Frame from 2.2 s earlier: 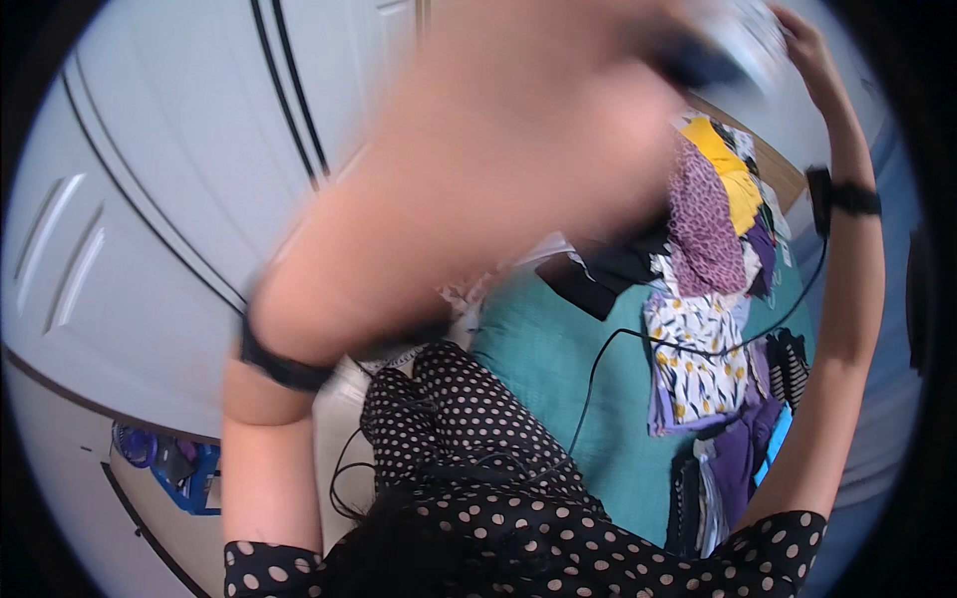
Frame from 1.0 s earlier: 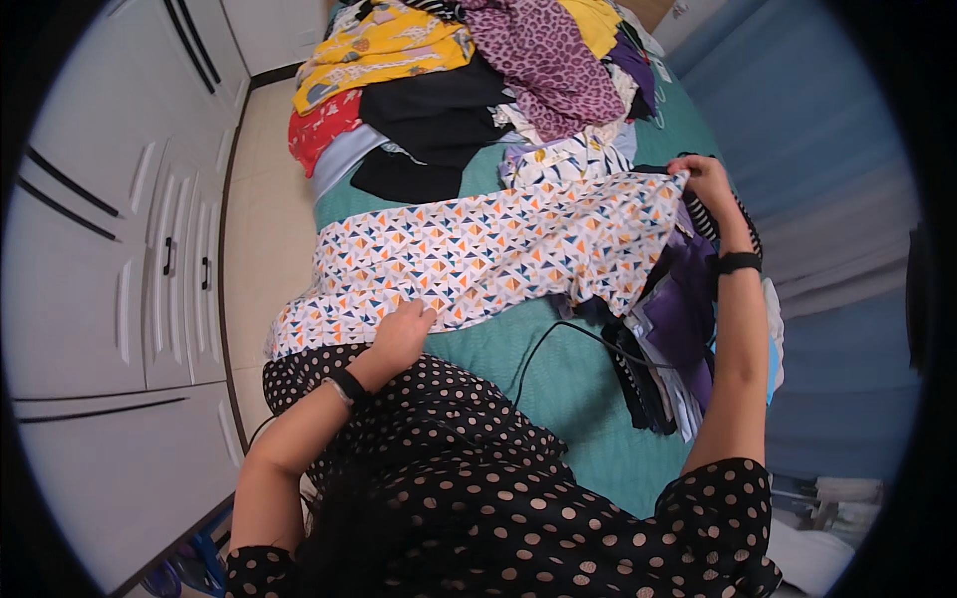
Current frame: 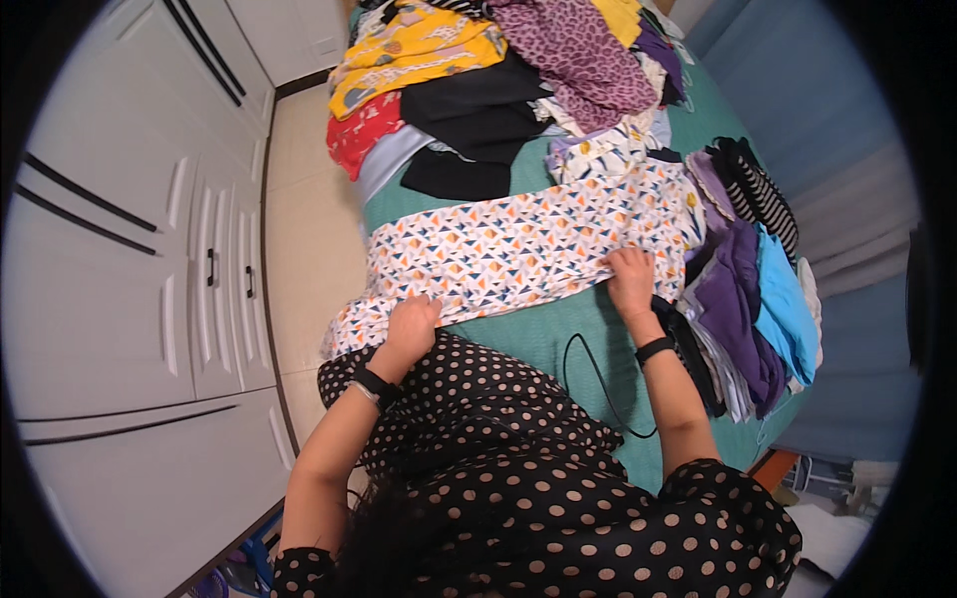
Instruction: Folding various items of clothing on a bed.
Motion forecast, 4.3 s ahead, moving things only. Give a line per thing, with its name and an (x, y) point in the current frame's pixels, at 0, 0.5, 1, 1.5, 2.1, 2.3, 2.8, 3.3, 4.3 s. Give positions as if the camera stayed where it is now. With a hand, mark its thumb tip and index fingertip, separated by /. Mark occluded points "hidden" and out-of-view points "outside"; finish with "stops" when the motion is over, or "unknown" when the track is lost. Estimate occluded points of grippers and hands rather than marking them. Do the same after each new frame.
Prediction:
white dress with orange and blue triangle pattern: (508, 251) (498, 250) (491, 254) (488, 254) (437, 298) (468, 308) (477, 305) (479, 326) (424, 302)
left hand: (426, 316)/(432, 310) (334, 329)/(336, 320) (324, 342)/(324, 333) (326, 338)/(335, 325) (279, 421)/(281, 415) (320, 444)/(322, 435) (284, 434)/(285, 428) (268, 459)/(268, 452) (215, 373)/(212, 366)
right hand: (617, 268)/(610, 260) (640, 273)/(632, 255) (653, 279)/(645, 257) (652, 277)/(643, 254) (690, 272)/(676, 254) (684, 278)/(670, 266) (687, 271)/(673, 263) (691, 275)/(674, 264) (645, 176)/(646, 161)

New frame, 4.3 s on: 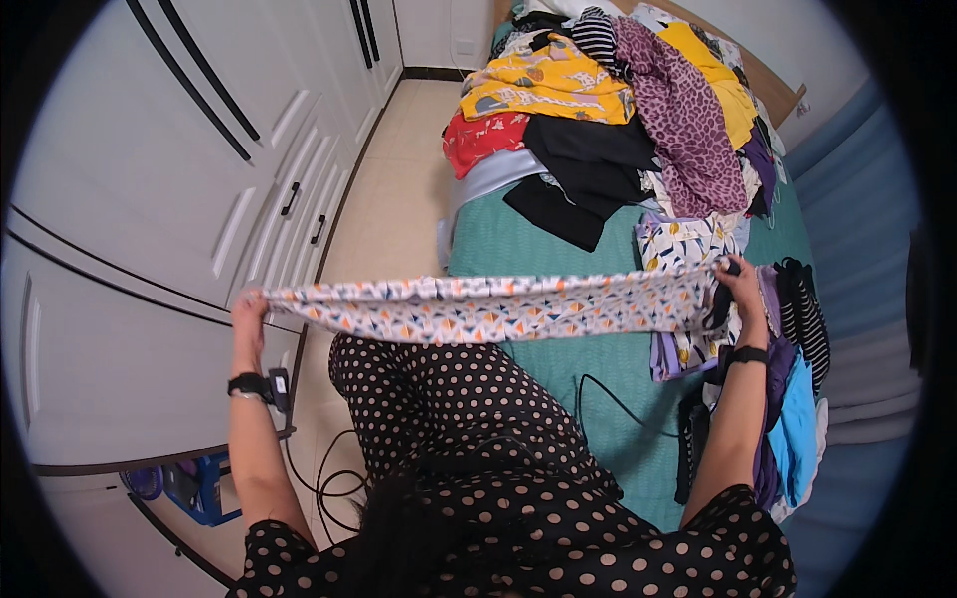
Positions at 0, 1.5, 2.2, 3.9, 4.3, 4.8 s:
white dress with orange and blue triangle pattern: (501, 308) (499, 330) (491, 329) (492, 330) (594, 279) (590, 281)
left hand: (264, 292)/(263, 285) (219, 456)/(218, 451) (224, 466)/(222, 461) (208, 409)/(209, 405) (345, 343)/(357, 340) (395, 367)/(416, 359)
right hand: (715, 271)/(719, 258) (638, 286)/(655, 280) (636, 312)/(632, 304) (647, 208)/(648, 196) (761, 205)/(773, 199) (711, 269)/(706, 264)

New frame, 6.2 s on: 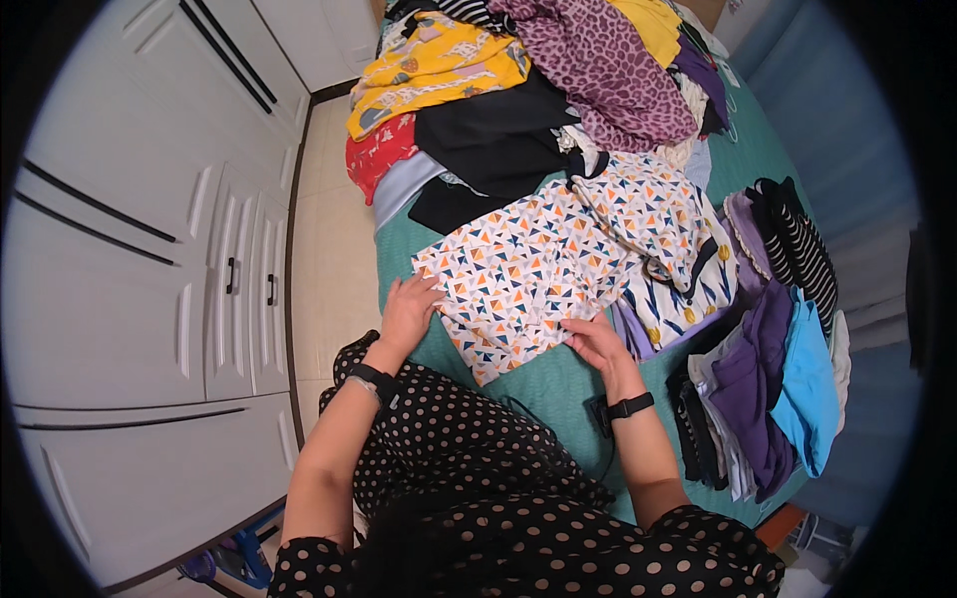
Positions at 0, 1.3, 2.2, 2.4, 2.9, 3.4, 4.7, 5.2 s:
white dress with orange and blue triangle pattern: (538, 266) (553, 258) (552, 260) (553, 250) (548, 262) (554, 256) (550, 252) (540, 248)
left hand: (433, 305)/(441, 287) (426, 238)/(424, 237) (426, 261)/(422, 257) (404, 205)/(408, 203) (410, 259)/(411, 259) (475, 258)/(464, 245) (490, 318)/(496, 297) (484, 324)/(492, 320)
right hand: (564, 317)/(565, 289) (534, 334)/(538, 320) (563, 338)/(548, 324) (611, 323)/(585, 312) (553, 374)/(542, 359) (559, 331)/(557, 322) (556, 305)/(549, 292) (499, 368)/(487, 356)

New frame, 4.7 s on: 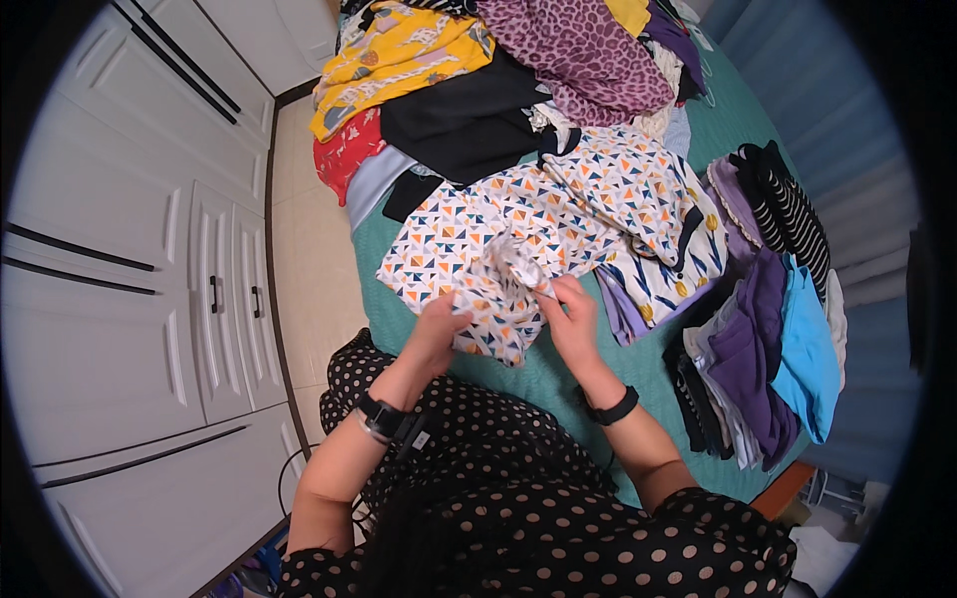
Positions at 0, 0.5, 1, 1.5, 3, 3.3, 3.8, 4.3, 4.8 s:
white dress with orange and blue triangle pattern: (531, 239) (521, 236) (521, 237) (495, 244) (459, 283) (447, 284) (469, 273) (524, 249) (534, 250)
left hand: (476, 312)/(481, 289) (471, 320)/(479, 313) (468, 335)/(476, 325) (281, 291)/(286, 264) (303, 410)/(306, 393) (284, 408)/(286, 388) (284, 352)/(284, 325) (486, 326)/(479, 293) (424, 272)/(420, 239)
right hand: (542, 293)/(534, 281) (490, 363)/(478, 352) (479, 369)/(472, 357) (518, 330)/(513, 305) (524, 315)/(503, 291) (541, 303)/(516, 292) (542, 314)/(519, 301) (543, 327)/(525, 306) (557, 306)/(559, 282)

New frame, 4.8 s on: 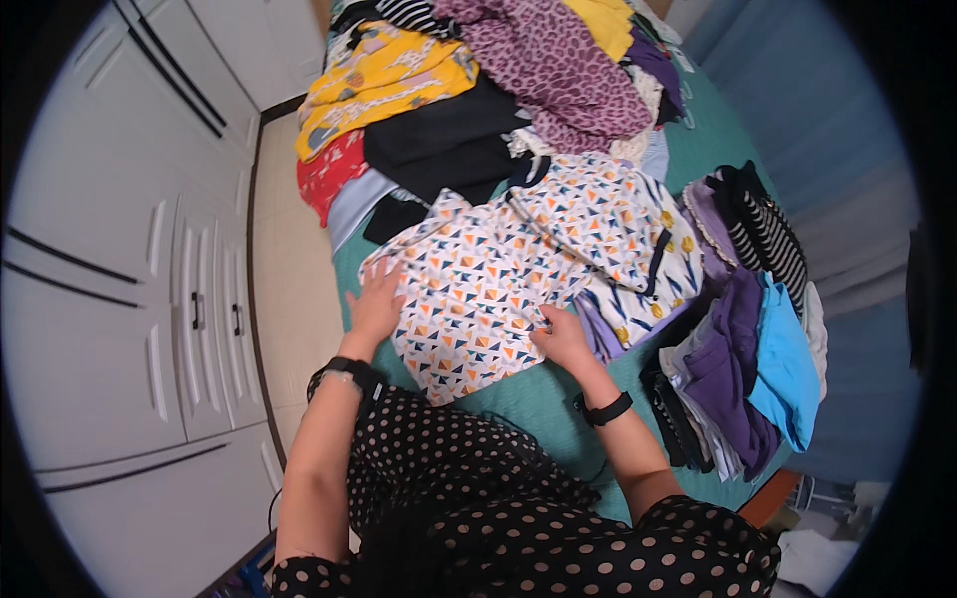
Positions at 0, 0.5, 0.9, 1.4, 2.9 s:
white dress with orange and blue triangle pattern: (508, 277) (519, 270) (517, 265) (509, 265) (445, 307)
left hand: (401, 298)/(396, 265) (390, 328)/(368, 300) (392, 326)/(373, 297) (384, 335)/(363, 315) (350, 284)/(387, 269)
right hand: (532, 331)/(533, 307) (646, 214)/(666, 197) (637, 228)/(659, 218) (628, 189)/(648, 196) (483, 370)/(477, 353)

